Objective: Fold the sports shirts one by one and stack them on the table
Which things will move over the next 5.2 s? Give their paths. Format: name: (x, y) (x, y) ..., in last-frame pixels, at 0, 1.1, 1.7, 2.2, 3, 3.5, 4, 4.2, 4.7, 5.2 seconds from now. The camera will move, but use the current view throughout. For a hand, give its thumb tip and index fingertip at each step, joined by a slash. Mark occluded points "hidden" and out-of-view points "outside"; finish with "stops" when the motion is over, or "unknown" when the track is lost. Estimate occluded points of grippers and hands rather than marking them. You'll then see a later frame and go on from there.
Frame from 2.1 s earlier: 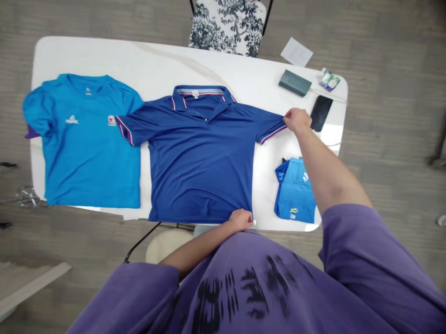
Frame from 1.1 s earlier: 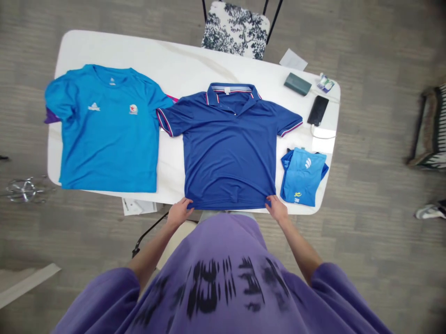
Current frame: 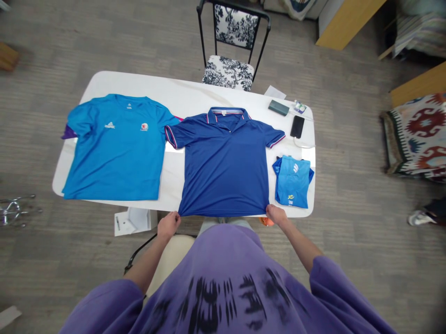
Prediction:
navy blue polo shirt with striped trim: (226, 163) (214, 155) (213, 154) (215, 155) (212, 154) (214, 154) (213, 153) (217, 155) (239, 161) (241, 160)
left hand: (181, 219)/(180, 219) (166, 132)/(163, 134) (166, 129)/(162, 130) (167, 129)/(164, 132) (158, 123)/(154, 124) (160, 125)/(156, 123) (162, 119)/(160, 115) (175, 112)/(173, 107) (231, 119)/(228, 120) (228, 141)/(229, 137)
right hand: (269, 212)/(268, 212) (201, 197)/(202, 198) (171, 199)/(177, 198) (171, 198)/(173, 200) (169, 199)/(170, 200) (169, 200)/(172, 200) (170, 202)/(171, 202) (180, 205)/(180, 203) (233, 205)/(234, 203) (227, 202)/(228, 199)

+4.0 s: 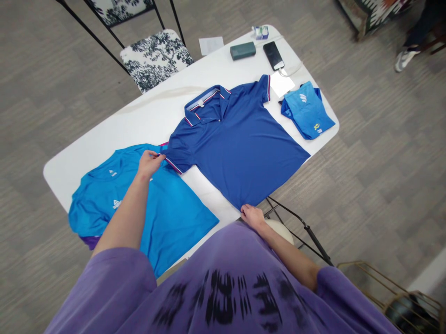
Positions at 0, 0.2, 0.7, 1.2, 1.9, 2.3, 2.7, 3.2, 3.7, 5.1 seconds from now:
navy blue polo shirt with striped trim: (239, 145) (246, 144) (262, 133) (262, 131) (276, 125) (282, 121) (280, 121) (272, 122) (248, 134) (258, 133)
left hand: (166, 156)/(159, 154) (173, 137)/(164, 135) (221, 99)/(218, 103) (237, 123)/(233, 119) unknown
right hand: (244, 213)/(243, 213) (255, 209)/(253, 207) (289, 172)/(287, 170) (282, 174)/(280, 171) (325, 137)/(324, 137) (323, 140)/(321, 141) (325, 141)/(323, 141) (323, 151)/(319, 152) (283, 176)/(282, 176) (303, 160)/(299, 160)

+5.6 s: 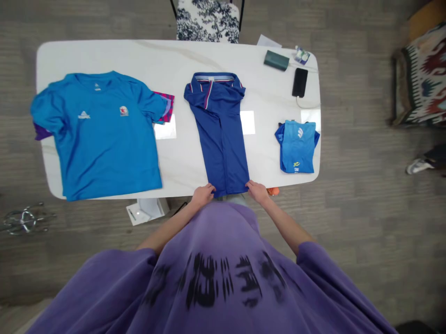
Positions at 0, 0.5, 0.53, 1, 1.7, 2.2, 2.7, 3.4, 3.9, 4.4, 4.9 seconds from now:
navy blue polo shirt with striped trim: (221, 135) (222, 134) (222, 134) (223, 136) (217, 152) (216, 117) (217, 115) (217, 116) (221, 112) (295, 160) (307, 146)
left hand: (213, 194)/(215, 191) (216, 197)/(217, 192) (216, 198)/(217, 192) (216, 197)/(216, 197) (197, 212)/(199, 209) (186, 109)/(187, 107) (198, 86)/(193, 82) (200, 85)/(196, 84) (194, 95)/(191, 94) (282, 154)/(273, 153) (306, 124)/(301, 121)
right hand: (251, 189)/(247, 186) (251, 189)/(250, 189) (251, 189)/(250, 189) (251, 191)/(250, 190) (248, 207)/(246, 204) (243, 104)/(242, 102) (231, 80)/(234, 78) (234, 87)/(236, 86) (249, 101)/(251, 102) (353, 168)/(350, 166) (345, 130)/(347, 124)

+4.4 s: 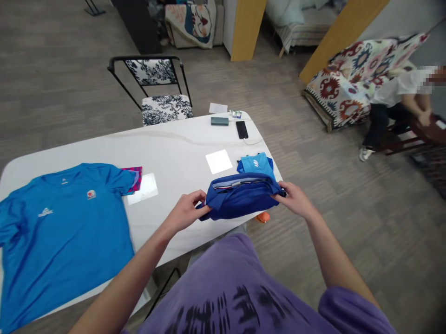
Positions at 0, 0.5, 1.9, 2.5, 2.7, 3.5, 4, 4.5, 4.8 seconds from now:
navy blue polo shirt with striped trim: (241, 197) (261, 175) (255, 171) stops
light blue sports T-shirt with chest logos: (66, 237) (66, 237) (66, 237) (61, 235) (58, 236) (76, 230) (169, 193) (192, 182) (190, 184)
left hand: (212, 205)/(208, 205) (250, 161)/(246, 159) (91, 271)/(92, 271) (85, 277)/(87, 274) (82, 276)/(87, 275) (127, 265)/(130, 265) (212, 220)/(213, 219) (204, 205)/(203, 205) (163, 231)/(160, 231)
right hand: (272, 194)/(272, 192) (279, 156)/(279, 151) (157, 209)/(159, 209) (87, 196)/(92, 193) (90, 195)/(96, 193) (135, 176)/(136, 174) (209, 152)/(210, 151) (226, 169)/(225, 169) (221, 213)/(221, 210)

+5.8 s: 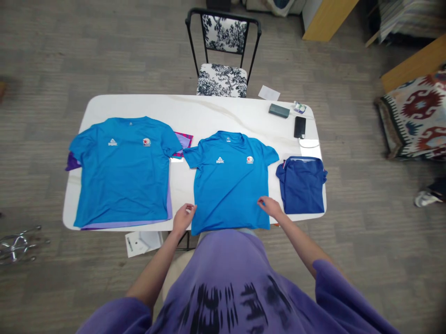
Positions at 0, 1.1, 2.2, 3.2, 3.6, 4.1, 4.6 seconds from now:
light blue sports T-shirt with chest logos: (231, 181) (232, 166) (231, 166) (231, 165) (230, 162) (231, 164) (227, 168)
left hand: (195, 206)/(194, 207) (217, 123)/(215, 124) (205, 137)/(201, 136) (184, 140)/(181, 140) (193, 143)/(189, 143) (193, 148)/(190, 149) (202, 185)/(200, 187)
right hand: (260, 203)/(259, 202) (251, 126)/(252, 127) (265, 141)/(267, 140) (275, 142)/(277, 142) (264, 148)/(266, 147) (251, 170)/(253, 169) (250, 195)/(250, 195)

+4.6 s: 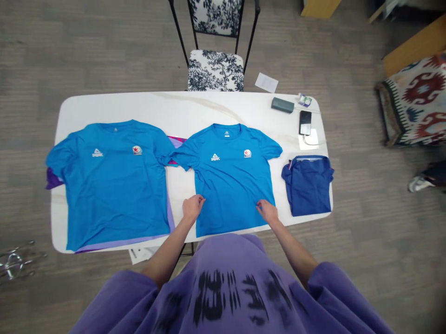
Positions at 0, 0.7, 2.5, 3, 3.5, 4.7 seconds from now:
light blue sports T-shirt with chest logos: (232, 178) (234, 184) (226, 182) (235, 179) (253, 176) (262, 182)
left hand: (206, 199)/(204, 201) (207, 221)/(205, 220) (175, 159)/(171, 159) (195, 143)/(193, 144) (248, 151)/(244, 146) (286, 150)/(286, 148)
right hand: (259, 206)/(258, 205) (268, 222)/(268, 217) (189, 241)/(191, 239) (217, 245)/(216, 242) (263, 221)/(263, 219) (292, 225)/(290, 224)

